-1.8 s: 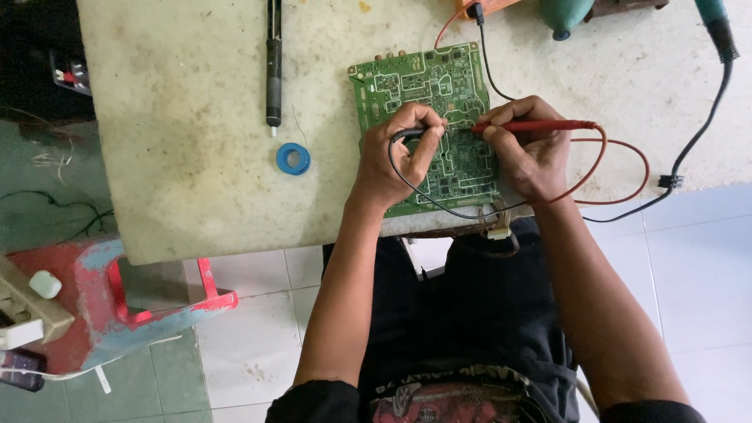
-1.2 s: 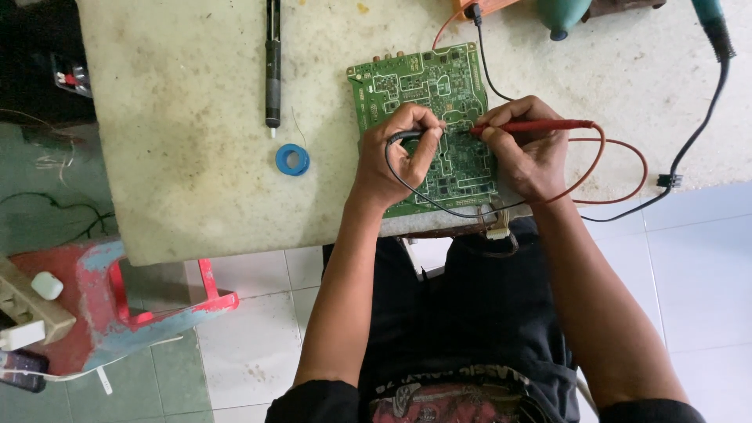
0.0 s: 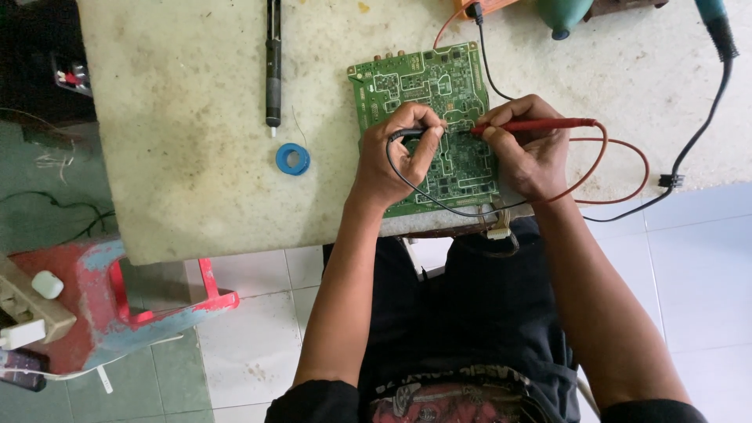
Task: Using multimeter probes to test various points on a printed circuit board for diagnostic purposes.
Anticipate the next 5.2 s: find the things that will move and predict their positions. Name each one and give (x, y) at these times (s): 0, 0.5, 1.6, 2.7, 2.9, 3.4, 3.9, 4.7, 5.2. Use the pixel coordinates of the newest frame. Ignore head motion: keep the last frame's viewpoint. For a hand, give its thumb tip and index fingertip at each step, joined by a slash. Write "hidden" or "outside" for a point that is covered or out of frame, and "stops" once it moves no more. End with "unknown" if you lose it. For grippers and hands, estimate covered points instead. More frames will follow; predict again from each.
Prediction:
red multimeter probe: (532, 125) (575, 108) (568, 105) (568, 106) (568, 107) (569, 105) (570, 106) (569, 105) (559, 136)
black multimeter probe: (417, 132) (417, 132) (416, 131) (416, 132) (417, 132) (416, 131) (417, 131) (416, 131) (442, 124)
left hand: (438, 125)/(438, 126) (439, 127)/(439, 126) (439, 126)/(439, 126) (438, 126)/(438, 126) (439, 125)/(439, 126) (439, 124)/(439, 125) (439, 125)/(437, 124) (440, 128)/(439, 127) (458, 123)/(458, 113)
right hand: (478, 128)/(492, 123) (533, 100)/(556, 94) (536, 104)/(550, 94) (533, 103)/(546, 95) (534, 103)/(547, 95) (532, 102)/(545, 94) (534, 103)/(546, 94) (535, 110)/(542, 99) (510, 135)/(526, 128)

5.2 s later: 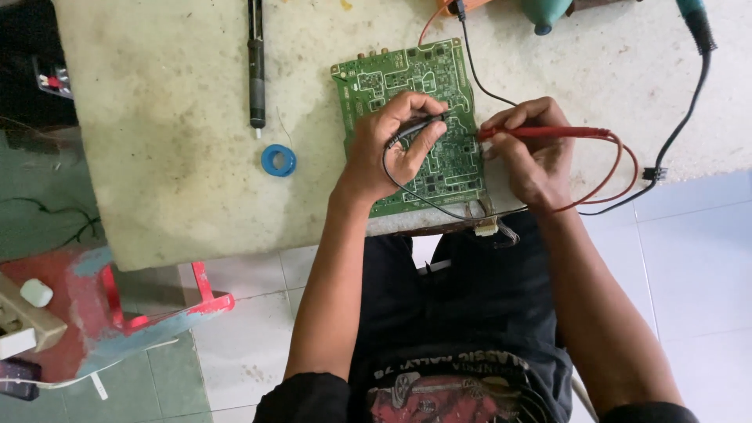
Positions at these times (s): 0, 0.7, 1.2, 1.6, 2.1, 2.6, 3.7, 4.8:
left hand: (439, 122)/(439, 112) (438, 122)/(432, 122) stops
right hand: (493, 132)/(509, 125) (483, 137)/(499, 135) stops

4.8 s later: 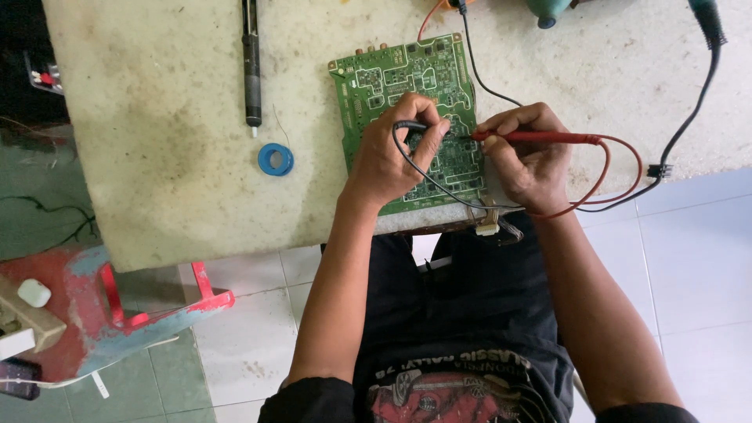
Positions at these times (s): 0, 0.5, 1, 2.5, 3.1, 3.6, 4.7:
left hand: (445, 123)/(436, 124) (444, 124)/(436, 125) (436, 126)/(427, 122) (438, 131)/(424, 135) (445, 138)/(434, 139) (447, 138)/(436, 140) (453, 140)/(439, 139)
right hand: (481, 134)/(499, 131) (481, 133)/(499, 131) (477, 146)/(494, 141) (482, 150)/(498, 144) (485, 148)/(501, 147) stops

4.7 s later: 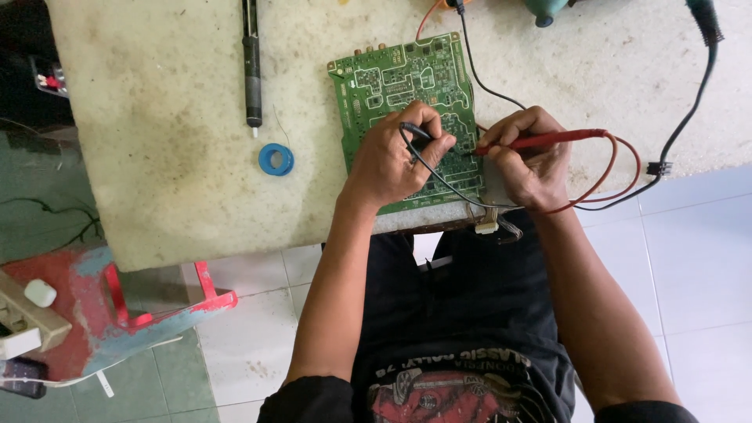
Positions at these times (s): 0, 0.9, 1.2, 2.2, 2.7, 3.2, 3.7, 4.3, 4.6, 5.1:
red multimeter probe: (538, 140) (539, 140) (540, 139) (539, 140) (540, 138) (538, 139) (574, 116) (587, 111) (585, 107) (551, 140)
black multimeter probe: (423, 135) (422, 134) (423, 135) (423, 137) (423, 137) (421, 136) (405, 123) (406, 119) (406, 118) (428, 178)
left hand: (451, 139)/(437, 138) (448, 140)/(436, 141) (450, 141)/(438, 140) (451, 143)/(438, 143) (455, 141)/(441, 142) (451, 144)/(437, 144) (437, 123)/(425, 125) (428, 114)/(419, 118) (429, 113)/(417, 116) (451, 178)/(446, 175)
right hand: (485, 145)/(502, 144) (486, 149)/(500, 147) (486, 148)/(501, 147) (485, 151)/(501, 150) (485, 150)/(498, 148) (484, 153)/(497, 149) (531, 107)/(554, 101) (556, 100)/(567, 92) (557, 100)/(568, 89) (504, 151)/(519, 139)

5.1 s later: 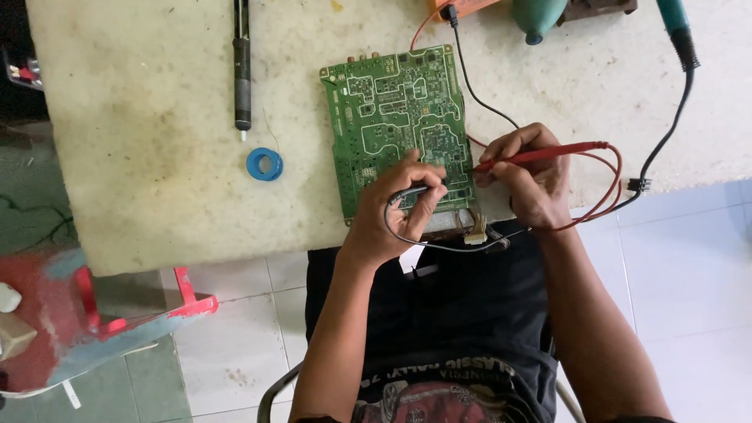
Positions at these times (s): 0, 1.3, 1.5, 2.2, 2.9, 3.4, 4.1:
red multimeter probe: (539, 154) (538, 153) (537, 155) (523, 170) (508, 173) stops
black multimeter probe: (419, 188) (427, 190) (426, 191) (395, 186) (391, 182) stops
left hand: (442, 189)/(438, 186) (449, 193)/(448, 186) (449, 192)/(448, 185) (418, 187)/(415, 182) (411, 180)/(408, 177) stops
right hand: (494, 163)/(509, 152) (491, 164)/(503, 159) (492, 165)/(504, 158) (469, 175)/(486, 168) (459, 179)/(473, 171) stops

